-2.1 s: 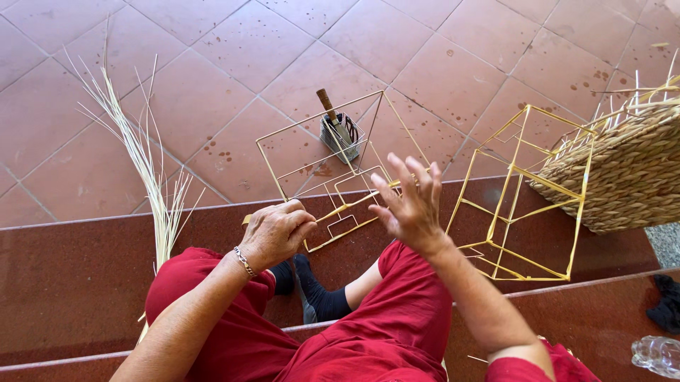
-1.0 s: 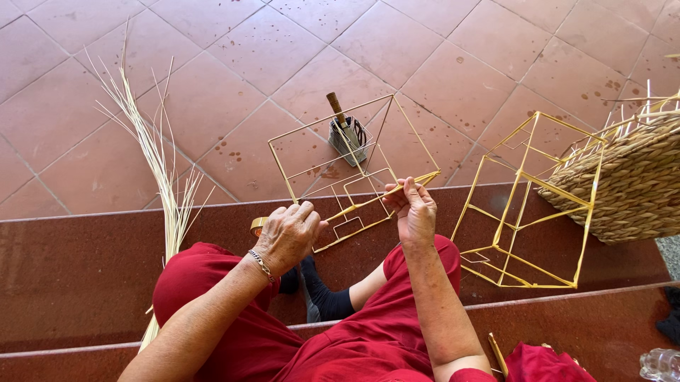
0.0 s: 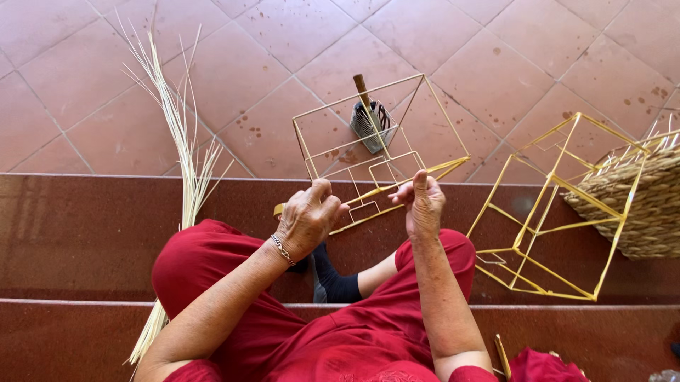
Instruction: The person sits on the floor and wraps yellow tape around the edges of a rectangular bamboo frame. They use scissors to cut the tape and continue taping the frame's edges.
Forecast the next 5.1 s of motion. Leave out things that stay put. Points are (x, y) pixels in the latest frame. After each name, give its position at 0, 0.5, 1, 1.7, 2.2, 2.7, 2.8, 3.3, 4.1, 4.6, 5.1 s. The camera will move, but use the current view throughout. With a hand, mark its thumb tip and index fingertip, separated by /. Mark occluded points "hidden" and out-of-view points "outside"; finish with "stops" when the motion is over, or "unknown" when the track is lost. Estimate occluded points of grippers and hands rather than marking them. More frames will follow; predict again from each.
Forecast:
rectangular bamboo frame: (379, 152) (378, 137) (372, 132) (364, 118) (352, 134) (357, 152) (359, 156) (360, 153) (362, 156) (370, 154) (372, 152)
roll of yellow tape: (285, 210) (309, 211) (309, 216) (313, 211) (384, 169) (392, 194) (378, 198) (290, 195) (249, 199) (251, 209) (261, 214)
left hand: (348, 209)/(332, 206) (311, 210)/(306, 188) (307, 206)/(309, 205) (316, 201)/(310, 214) (355, 176)/(365, 175) (395, 191)/(394, 195) (388, 193)/(382, 198) (282, 183)/(281, 193) (270, 195)/(252, 184) (298, 208)/(292, 209) (302, 218)/(308, 214)
right hand: (423, 174)/(415, 181) (371, 183)/(365, 183) (366, 177)/(362, 163) (312, 183)/(322, 187) (441, 134)/(439, 138) (445, 182)/(447, 184) (445, 185)/(448, 183) (445, 184)/(452, 179) (444, 181)/(454, 177) (443, 162)/(451, 170) (406, 177)/(405, 179)

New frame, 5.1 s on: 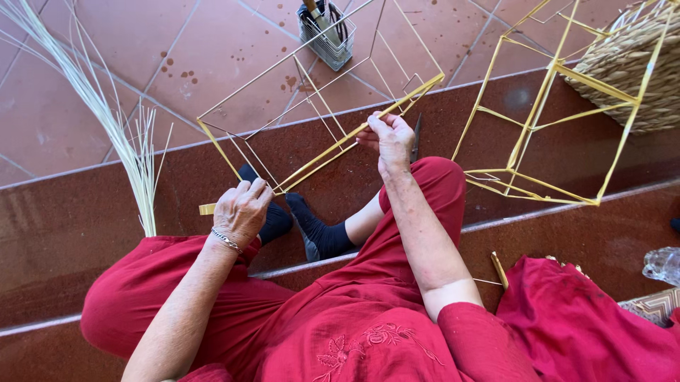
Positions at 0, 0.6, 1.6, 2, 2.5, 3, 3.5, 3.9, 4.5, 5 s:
rectangular bamboo frame: (324, 95) (327, 94) (315, 83) (320, 88) (316, 88) (319, 95) (311, 100) (311, 88) (305, 87) (300, 89)
roll of yellow tape: (212, 209) (220, 209) (222, 211) (224, 215) (226, 221) (230, 226) (233, 219) hidden hidden hidden
large black scissors: (414, 146) (414, 146) (414, 146) (414, 146) (414, 146) (394, 142) (402, 173) (327, 246) (296, 250) (275, 244)
left hand: (263, 198)/(268, 192) (274, 196)/(271, 196) (280, 188)/(276, 187) (277, 190)/(274, 190) (279, 194)/(271, 200) (282, 196)/(273, 194) (282, 188)/(271, 190) (262, 187)/(257, 180) (261, 192)/(257, 193) (259, 197)/(255, 198)
right hand: (374, 116)/(374, 117) (434, 71)/(426, 75) (306, 154)/(304, 149) (319, 175)/(318, 168) (387, 177)/(391, 170) (386, 149)/(403, 143) (400, 162)/(403, 152) (370, 218)/(346, 204) (335, 234)/(321, 224) (307, 230)/(303, 226)

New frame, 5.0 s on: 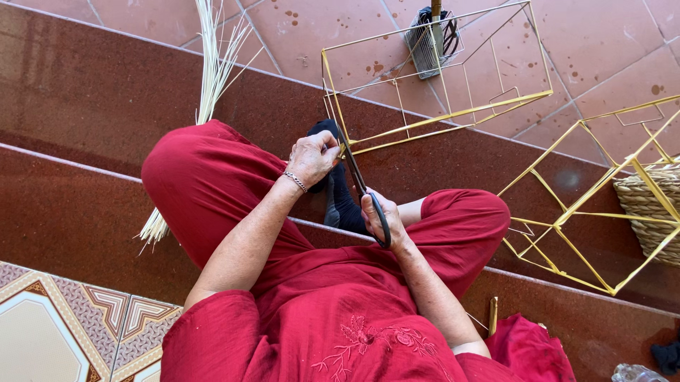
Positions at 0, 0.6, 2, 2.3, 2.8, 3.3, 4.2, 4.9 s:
rectangular bamboo frame: (436, 76) (444, 76) (420, 89) (425, 96) (448, 81) (466, 89) (459, 83) (455, 84)
roll of yellow tape: hidden hidden (484, 74) (486, 72) (427, 168) (432, 196) (466, 191) (360, 166)
large black scissors: (362, 189) (502, 181) (513, 170) stops
left hand: (339, 149)/(335, 148) (359, 152)/(358, 152) (510, 9)/(500, 27) (515, 13)/(511, 22) (435, 143)/(443, 140) (432, 200)/(445, 190) (452, 210)/(478, 178) (382, 171)/(385, 157)
right hand: (364, 199)/(355, 195) (496, 167)/(493, 169) (422, 185)/(413, 180) (465, 168)/(445, 167) (487, 158)/(468, 144) (482, 194)/(496, 181) (485, 181)/(496, 187) (489, 182)/(507, 185)

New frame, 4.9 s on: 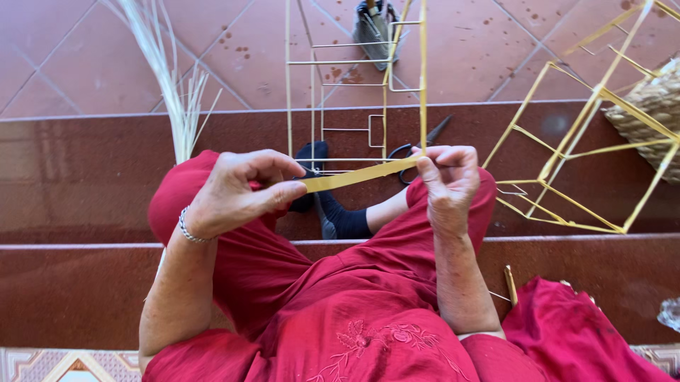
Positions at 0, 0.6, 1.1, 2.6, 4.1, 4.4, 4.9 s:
rectangular bamboo frame: (356, 80) (361, 74) (358, 81) (324, 68) (329, 66) (333, 65) (338, 53)
roll of yellow tape: (278, 189) (262, 162) (235, 171) (302, 176) hidden hidden (277, 171)
large black scissors: (422, 146) (422, 146) (422, 146) (416, 142) (356, 219) (353, 220) (495, 138)
left hand: (300, 187)/(302, 172) (295, 161)/(273, 151) (304, 167)/(298, 163) (329, 179)/(315, 159) (297, 177)/(293, 171) (297, 178)/(293, 174) (285, 166)/(284, 160)
right hand: (423, 160)/(440, 157) (421, 159)/(425, 155) (404, 163)/(411, 154) (393, 155)/(418, 151) (376, 245)/(349, 210) (361, 242)/(347, 212) (482, 177)/(482, 136)

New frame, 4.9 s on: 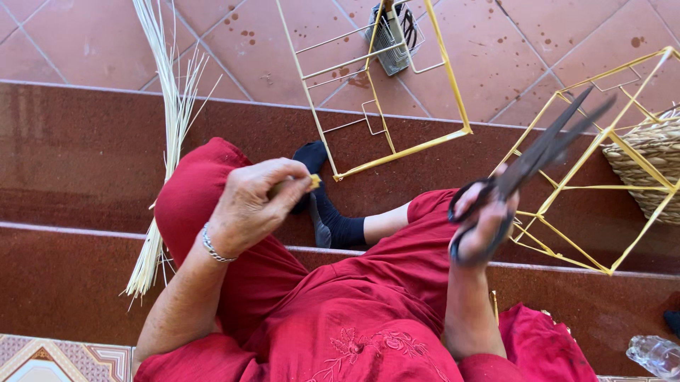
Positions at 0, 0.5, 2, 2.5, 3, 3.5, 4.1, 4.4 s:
rectangular bamboo frame: (372, 76) (372, 76) (372, 76) (372, 76) (360, 74) (361, 76) (374, 83) (392, 86)
roll of yellow tape: (297, 188) (293, 149) (252, 141) hidden hidden hidden hidden hidden
large black scissors: (512, 178) (440, 160) (423, 167) stops
left hand: (306, 184)/(306, 178) (287, 144)/(296, 134) (271, 132)/(285, 111) (327, 95)/(281, 99) (329, 92)/(287, 96) (323, 90)/(315, 87) (332, 76)/(318, 73) (338, 75)/(318, 73)
right hand: (497, 215)/(497, 173) (426, 170)/(450, 162) (359, 75)/(373, 80) (412, 47)/(421, 54) (412, 47)/(418, 54) (403, 47)/(405, 48) (403, 51)/(408, 49) (439, 43)/(446, 31)

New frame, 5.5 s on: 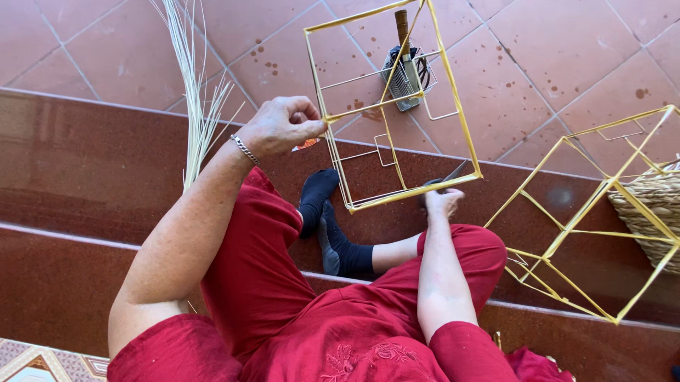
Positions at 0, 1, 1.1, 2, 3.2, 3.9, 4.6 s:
rectangular bamboo frame: (391, 106) (372, 112) (374, 111) (374, 118) (372, 119) (366, 127) (385, 131)
roll of yellow tape: (304, 139) (302, 145) (305, 146) (316, 189) (345, 177) (324, 88) (342, 226)
large black scissors: (443, 183) (389, 199) (384, 191) (571, 164) (445, 197) stops
left hand: (322, 127)/(315, 127) (326, 125)/(324, 125) (326, 125)/(324, 126) (323, 187)/(319, 183) (350, 171)/(348, 168) (322, 43)/(319, 47) (354, 206)/(354, 205)
right hand: (437, 185)/(450, 189) (419, 198)/(380, 214) (412, 190)/(376, 207) (587, 197)/(544, 152) (393, 201)/(395, 197) (416, 209)/(412, 202) (444, 204)/(431, 189)

